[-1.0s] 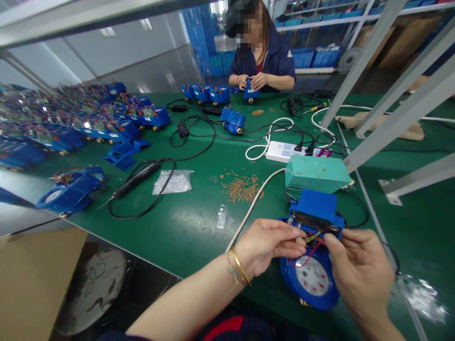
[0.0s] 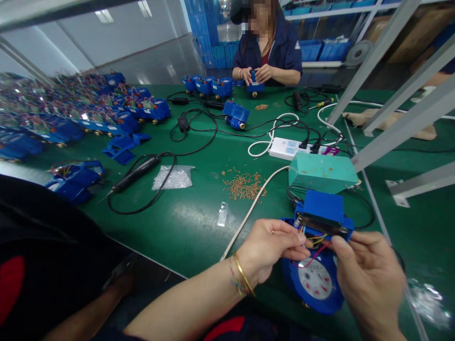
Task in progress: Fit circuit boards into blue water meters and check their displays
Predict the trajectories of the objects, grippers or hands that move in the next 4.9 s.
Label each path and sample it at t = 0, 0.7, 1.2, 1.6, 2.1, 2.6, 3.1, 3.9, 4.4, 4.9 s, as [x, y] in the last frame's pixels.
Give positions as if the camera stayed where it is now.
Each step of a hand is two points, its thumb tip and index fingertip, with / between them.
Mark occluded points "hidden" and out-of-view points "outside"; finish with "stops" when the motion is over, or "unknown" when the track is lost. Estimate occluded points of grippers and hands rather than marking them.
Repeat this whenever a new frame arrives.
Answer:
blue water meter with white dial: [313, 267] [314, 267] [312, 267] [311, 265] [315, 264] [316, 263] [313, 261] stops
green LCD circuit board in blue holder: [323, 220] [325, 219] [323, 218] [320, 216] [320, 222] [316, 222] [315, 220] [310, 217] [312, 219] [306, 219]
left hand: [318, 236]/[305, 240] [322, 233]/[309, 240] [323, 236]/[308, 243] [306, 237]/[303, 243] [310, 246]/[299, 202] [303, 241]/[312, 204] [306, 235]/[312, 202] [306, 231]/[307, 202] [303, 234]/[303, 204] [295, 231]/[298, 204]
right hand: [332, 238]/[345, 239] [334, 235]/[345, 238] [334, 233]/[345, 235] [333, 231]/[341, 230] [338, 232]/[339, 232] [337, 229]/[337, 231] [318, 258]/[315, 255] [311, 233]/[310, 242] [321, 230]/[318, 241] [321, 231]/[315, 245]

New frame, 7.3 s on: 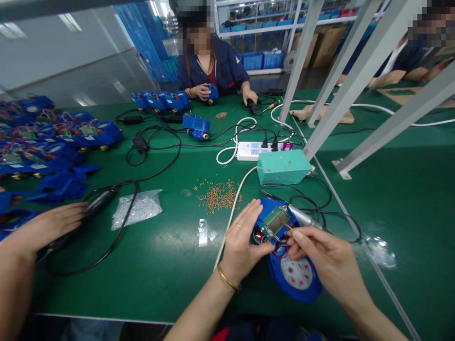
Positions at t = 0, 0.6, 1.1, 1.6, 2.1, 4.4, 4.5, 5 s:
blue water meter with white dial: [291, 258] [291, 257] [291, 257] [292, 257] [287, 255] [292, 245] [292, 253] [293, 257]
green LCD circuit board in blue holder: [276, 222] [275, 221] [275, 221] [276, 222] [275, 222] [283, 227] [289, 227] [290, 231]
right hand: [292, 234]/[287, 240] [287, 233]/[287, 242] [292, 228]/[289, 237] [291, 232]/[287, 236] [299, 220]/[303, 231] [310, 225]/[290, 210] [310, 228]/[294, 214] [311, 226]/[299, 212]

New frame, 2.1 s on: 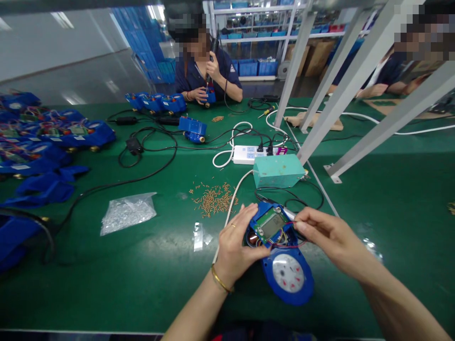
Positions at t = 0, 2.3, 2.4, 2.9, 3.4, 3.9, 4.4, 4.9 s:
blue water meter with white dial: [284, 259] [288, 248] [288, 256] [289, 261] [288, 260] [288, 258] stops
green LCD circuit board in blue holder: [272, 225] [279, 230] [284, 231] [285, 234] [287, 232] stops
right hand: [295, 224]/[298, 235] [305, 229]/[285, 214] [305, 231]/[289, 218] [306, 230]/[294, 216] [302, 257]/[301, 257] [302, 248]/[305, 247] [300, 248]/[298, 252] [304, 243]/[304, 254]

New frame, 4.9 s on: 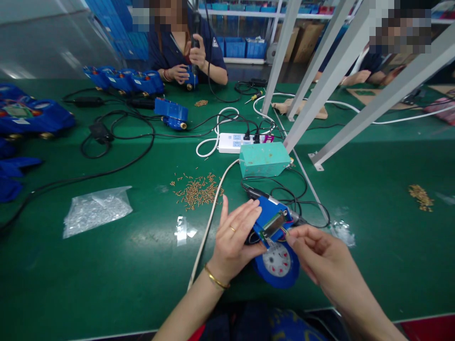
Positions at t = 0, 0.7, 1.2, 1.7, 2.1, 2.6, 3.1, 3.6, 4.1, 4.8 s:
green LCD circuit board in blue holder: [273, 223] [271, 223] [271, 223] [270, 223] [271, 224] [270, 224] [270, 219] [265, 217] stops
right hand: [287, 234]/[287, 242] [283, 240]/[281, 239] [284, 238]/[282, 240] [283, 236]/[281, 243] [282, 233]/[283, 246] [289, 232]/[286, 226] [281, 230]/[279, 202] [272, 229]/[275, 227] [271, 232]/[273, 225] [278, 234]/[281, 236]

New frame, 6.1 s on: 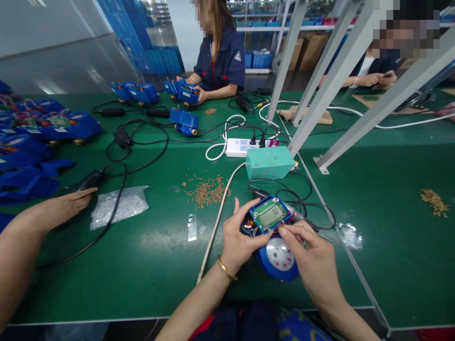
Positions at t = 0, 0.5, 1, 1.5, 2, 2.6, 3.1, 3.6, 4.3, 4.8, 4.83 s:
green LCD circuit board in blue holder: [270, 215] [269, 215] [270, 218] [272, 219] [271, 224] [271, 224] [271, 225] [273, 226] stops
left hand: [271, 231]/[261, 203] [270, 231]/[260, 203] [271, 239]/[264, 207] [281, 242]/[269, 206] [277, 243]/[268, 211] [285, 240]/[270, 210] [283, 240]/[268, 211] [286, 243]/[273, 212] [289, 249]/[275, 211] stops
right hand: [282, 230]/[279, 233] [278, 228]/[277, 235] [278, 228]/[279, 235] [276, 230]/[278, 238] [273, 233]/[271, 235] [275, 234]/[271, 234] [288, 237]/[285, 239] [290, 234]/[285, 235] [291, 236]/[287, 241] stops

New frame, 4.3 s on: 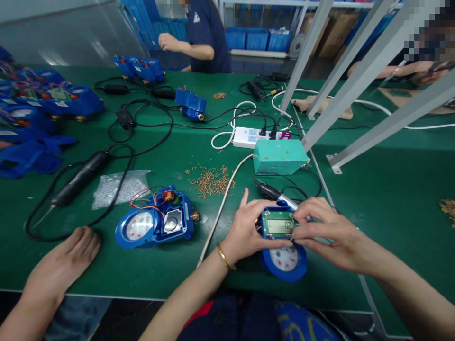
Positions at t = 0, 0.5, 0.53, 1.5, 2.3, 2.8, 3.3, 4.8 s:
left hand: [294, 250]/[283, 209] [296, 248]/[285, 210] [296, 247]/[285, 210] [295, 248]/[283, 209] [292, 251]/[284, 214] [286, 249]/[282, 214] [291, 252]/[280, 212] [281, 248]/[281, 210]
right hand: [299, 238]/[294, 243] [295, 239]/[297, 244] [296, 239]/[297, 244] [293, 240]/[291, 243] [295, 244]/[291, 247] [296, 246]/[288, 248] [296, 247]/[288, 247] [296, 243]/[288, 243]

